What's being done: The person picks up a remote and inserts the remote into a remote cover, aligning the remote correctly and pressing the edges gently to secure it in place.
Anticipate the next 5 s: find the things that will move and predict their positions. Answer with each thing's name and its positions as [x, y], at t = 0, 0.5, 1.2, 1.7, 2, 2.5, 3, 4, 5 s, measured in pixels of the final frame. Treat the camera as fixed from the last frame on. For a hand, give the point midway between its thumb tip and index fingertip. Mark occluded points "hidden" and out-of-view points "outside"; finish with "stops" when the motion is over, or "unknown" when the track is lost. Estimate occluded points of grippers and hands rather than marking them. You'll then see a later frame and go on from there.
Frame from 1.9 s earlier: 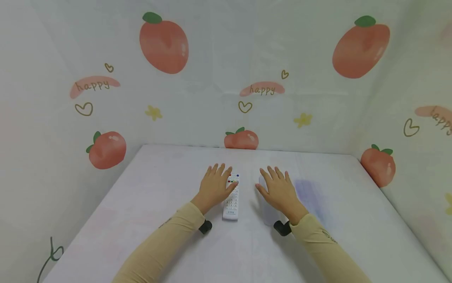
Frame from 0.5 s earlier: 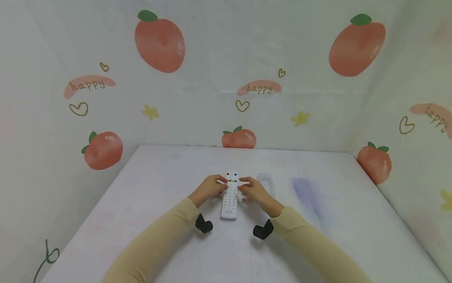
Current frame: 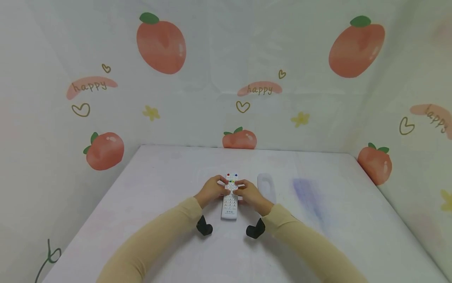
white remote control: [230, 196] [231, 195] [236, 189] [240, 186] [241, 178] [243, 180] [242, 186] [241, 189] [239, 188]
left hand: [227, 190] [227, 188] [232, 182] [235, 181] [237, 183] [238, 181] [236, 181] [234, 178] [231, 178]
right hand: [232, 190] [233, 190] [239, 190] [242, 186] [245, 179] [246, 177] [245, 178] [247, 180] [269, 175]

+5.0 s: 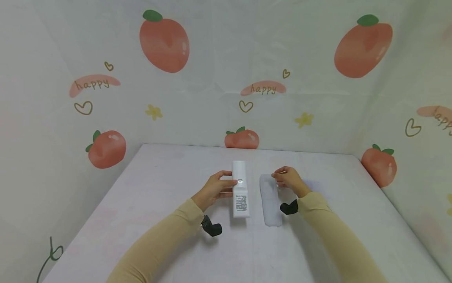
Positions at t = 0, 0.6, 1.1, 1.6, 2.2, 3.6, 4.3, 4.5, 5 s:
white remote control: [241, 189] [242, 189] [241, 189] [241, 188] [250, 170] [257, 166] [260, 168] [260, 171] [264, 175]
left hand: [233, 178] [235, 179] [234, 179] [235, 178] [239, 164] [249, 161] [251, 164] [252, 164] [258, 168]

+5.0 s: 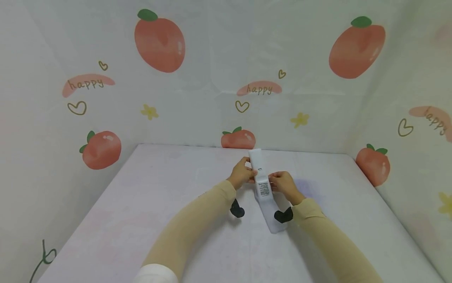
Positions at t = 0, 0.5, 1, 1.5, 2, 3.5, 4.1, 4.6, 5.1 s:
white remote control: [261, 175] [261, 175] [265, 169] [267, 166] [266, 166] [249, 169] [256, 165] [246, 176] [248, 171]
translucent silicone remote cover: [269, 206] [269, 205] [268, 200] [267, 199] [258, 198] [250, 200] [251, 194] [244, 206] [247, 199]
left hand: [254, 168] [254, 167] [249, 172] [256, 182] [251, 177] [247, 174] [242, 174] [238, 175] [245, 174]
right hand: [267, 179] [263, 178] [267, 172] [268, 170] [266, 171] [255, 173] [255, 170] [246, 179] [250, 173]

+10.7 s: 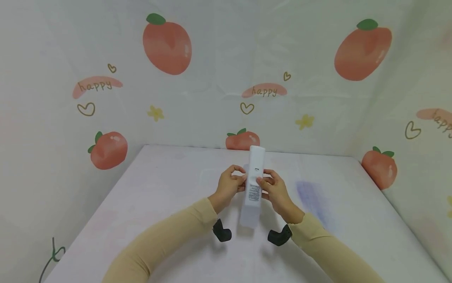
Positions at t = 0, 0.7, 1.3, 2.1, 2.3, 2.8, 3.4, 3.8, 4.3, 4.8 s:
white remote control: [255, 176] [251, 175] [249, 177] [252, 180] [256, 175] [250, 179] [251, 180] [246, 175] [249, 182] [252, 184]
right hand: [257, 175] [256, 173] [253, 182] [253, 178] [256, 176] [249, 180] [250, 180] [253, 179] stops

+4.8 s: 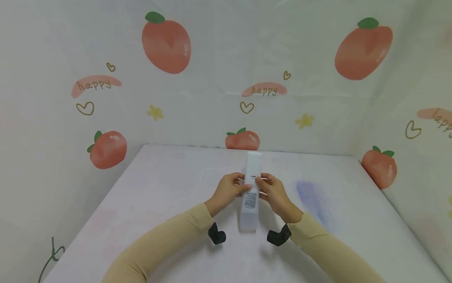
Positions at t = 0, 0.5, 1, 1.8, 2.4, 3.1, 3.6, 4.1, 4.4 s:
left hand: [249, 183] [241, 183] [239, 178] [244, 177] [249, 184] [245, 178] [243, 186] [242, 184] [244, 181]

